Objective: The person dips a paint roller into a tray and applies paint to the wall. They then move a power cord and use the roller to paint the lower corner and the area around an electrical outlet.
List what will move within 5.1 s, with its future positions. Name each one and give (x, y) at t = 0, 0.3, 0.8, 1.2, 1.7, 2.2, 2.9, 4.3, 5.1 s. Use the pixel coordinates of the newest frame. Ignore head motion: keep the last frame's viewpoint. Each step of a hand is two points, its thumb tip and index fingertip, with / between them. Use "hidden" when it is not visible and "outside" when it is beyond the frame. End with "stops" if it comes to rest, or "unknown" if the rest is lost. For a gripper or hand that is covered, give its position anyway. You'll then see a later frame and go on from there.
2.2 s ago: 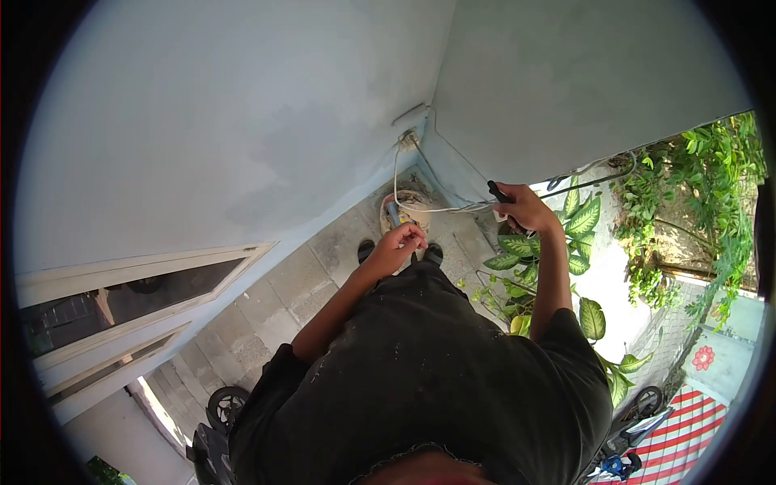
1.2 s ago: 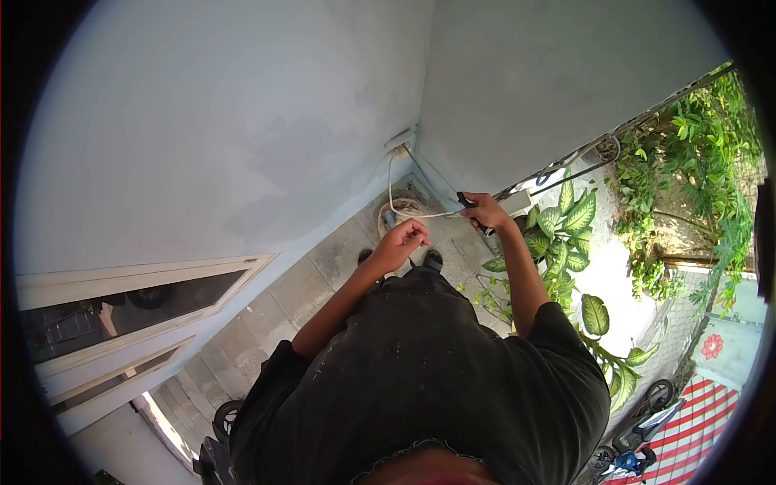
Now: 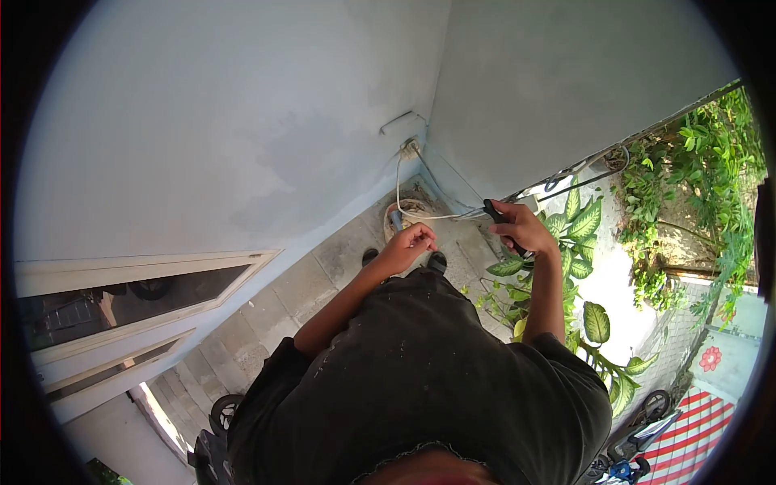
long-handled paint roller with black grip: (458, 173) (441, 186) (438, 188) (421, 197) (422, 197) (466, 171) (424, 201) (394, 197) (398, 200)
left hand: (429, 241)/(433, 240) (434, 242)/(438, 240) (429, 247)/(434, 245) (426, 247)/(431, 245) (428, 249)/(433, 247) (428, 248)/(433, 247) (419, 255)/(423, 254) (372, 272)/(376, 271) (373, 273)/(377, 273)
right hand: (494, 230)/(485, 207) (466, 227)/(459, 208) (468, 232)/(459, 212) (446, 236)/(439, 218) (444, 232)/(440, 215) (492, 214)/(486, 200) (453, 236)/(448, 220) (400, 213)/(400, 213) (399, 218)/(399, 215)

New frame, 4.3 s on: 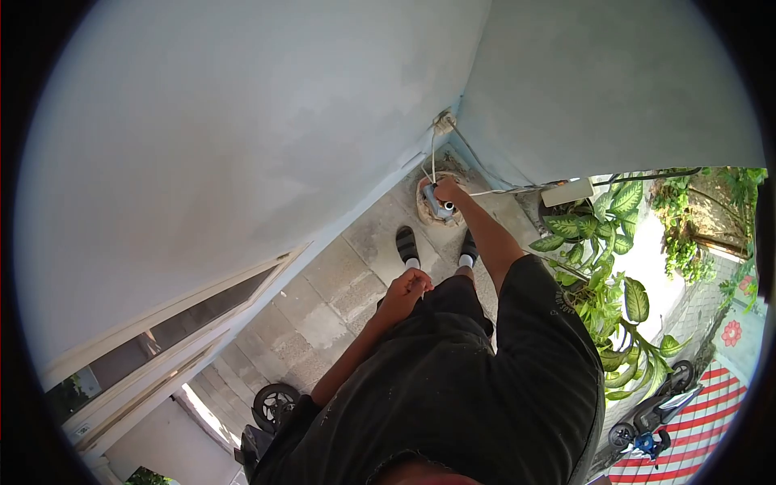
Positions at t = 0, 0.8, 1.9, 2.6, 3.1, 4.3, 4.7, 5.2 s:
long-handled paint roller with black grip: (429, 177) (436, 184) (464, 186) (431, 191) (424, 201) (407, 206) (434, 194) (413, 199)
left hand: (422, 282)/(427, 280) (424, 282)/(428, 282) (427, 270)/(431, 268) (434, 271)/(439, 268) (435, 263)/(440, 262) (430, 259)/(435, 258) (421, 256)/(425, 253) (415, 256)/(419, 252)
right hand: (437, 194)/(437, 195) (440, 204)/(439, 199) (518, 252)/(508, 217) (446, 220)/(441, 211) (435, 223)/(432, 217) (410, 225)/(415, 224) (481, 236)/(470, 214) (419, 216)/(416, 211)

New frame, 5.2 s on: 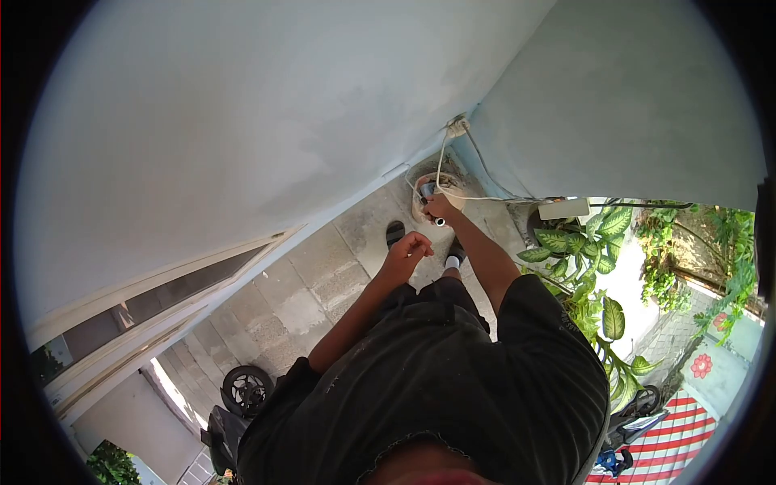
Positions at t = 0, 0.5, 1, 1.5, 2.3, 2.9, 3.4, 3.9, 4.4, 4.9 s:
long-handled paint roller with black grip: (420, 194) (430, 181) (444, 177) (438, 175) (491, 245) (520, 254) (512, 278) (490, 253) (483, 239) (471, 217)
left hand: (424, 248)/(428, 245) (417, 243)/(421, 242) (408, 246)/(412, 244) (411, 246)/(416, 244) (502, 250)/(506, 250) (526, 263)/(528, 262) (501, 261)/(505, 262) (467, 266)/(470, 266) (473, 248)/(472, 257) (459, 229)/(463, 237)
right hand: (423, 211)/(421, 206) (444, 206)/(441, 200) (445, 197)/(446, 199) (436, 194)/(438, 194) (511, 284)/(508, 264) (533, 289)/(529, 282) (513, 322)/(509, 310) (476, 286)/(474, 280) (460, 258)/(461, 252) (449, 238)/(451, 235)

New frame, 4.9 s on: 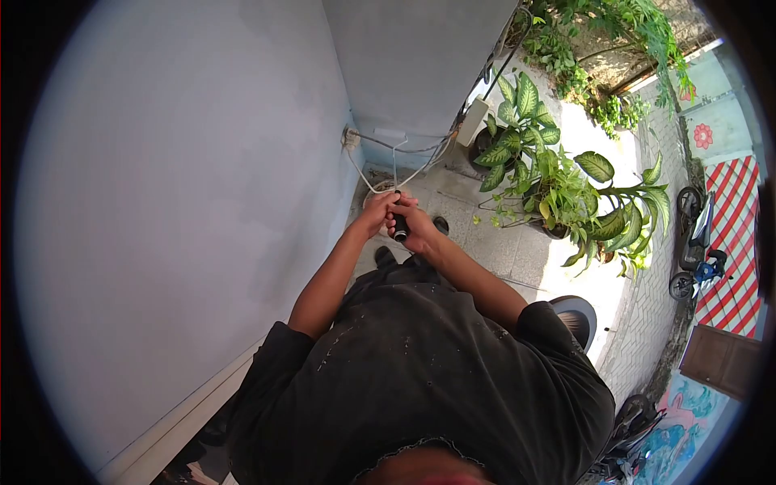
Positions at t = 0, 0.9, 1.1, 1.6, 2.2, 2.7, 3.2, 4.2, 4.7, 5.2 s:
long-handled paint roller with black grip: (395, 178) (381, 180) (376, 173) (360, 170) (350, 158) (355, 151) (359, 141) (378, 140) (385, 146) (373, 131)
left hand: (396, 195)/(405, 199) (381, 207)/(385, 210) (380, 202)/(383, 201) (369, 211)/(368, 214) (347, 188)/(347, 191) (350, 175)/(346, 179) (349, 165)/(345, 169) (376, 159)/(372, 164) (384, 151)/(381, 156) (369, 148)/(368, 151)
right hand: (391, 204)/(391, 203) (374, 224)/(380, 225) (370, 232)/(376, 225) (362, 245)/(362, 237) (454, 235)/(457, 232) (476, 249)/(478, 247) (482, 253)/(484, 250) (485, 233)/(487, 230) (498, 259)/(500, 255) (503, 246)/(504, 245)

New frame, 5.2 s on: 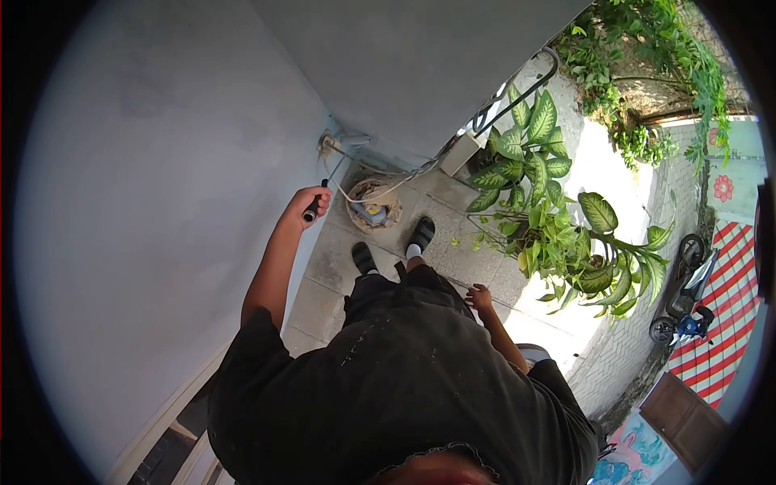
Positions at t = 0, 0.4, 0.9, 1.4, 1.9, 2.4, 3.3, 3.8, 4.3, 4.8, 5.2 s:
long-handled paint roller with black grip: (335, 169) (329, 166) (313, 165) (302, 177) (329, 169) (334, 168) (345, 228) (356, 241) (371, 229) (391, 174) (380, 215)
left hand: (327, 190)/(326, 193) (322, 186)/(318, 190) (299, 184)/(293, 187) (282, 211)/(285, 212) (325, 189)/(322, 193) (327, 186)/(324, 190) (341, 256)/(347, 258) (367, 240)/(383, 245) (346, 243)/(363, 249) (345, 250)/(358, 249) (387, 217)/(400, 219)
right hand: (469, 288)/(473, 284) (468, 281)/(473, 277) (462, 289)/(466, 285) (457, 282)/(462, 277) (457, 282)/(462, 276) (455, 288)/(460, 282) (375, 291)/(375, 261) (358, 283)/(345, 269) (358, 228)/(369, 227) (378, 154)/(385, 163) (367, 253)/(374, 244)

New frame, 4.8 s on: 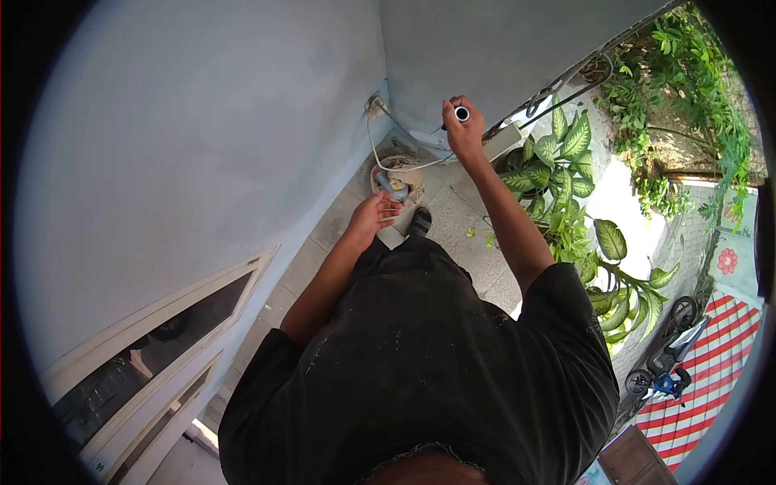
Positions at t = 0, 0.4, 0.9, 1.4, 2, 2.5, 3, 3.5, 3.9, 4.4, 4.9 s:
long-handled paint roller with black grip: (450, 125) (424, 166) (415, 174) (406, 151) (405, 151) (402, 155) (405, 185) (408, 206) (415, 201) (407, 202) (413, 176)
left hand: (380, 193)/(392, 197) (428, 172)/(439, 179) (417, 191)/(418, 202) (368, 155)/(374, 173) (365, 162)/(369, 181) (358, 159)/(362, 178) (355, 153)/(356, 169) (358, 157)/(358, 172) (368, 169)/(367, 184) (378, 176)/(375, 192) (361, 172)/(359, 188)
right hand: (444, 104)/(447, 114) (406, 196)/(415, 188) (405, 199)/(404, 200) (391, 165)/(389, 167) (389, 169)/(389, 171) (384, 176)/(383, 178) (390, 248)/(391, 241) (395, 241)/(392, 246) (390, 238)/(391, 240) (387, 233)/(389, 235) (392, 188)/(388, 197)

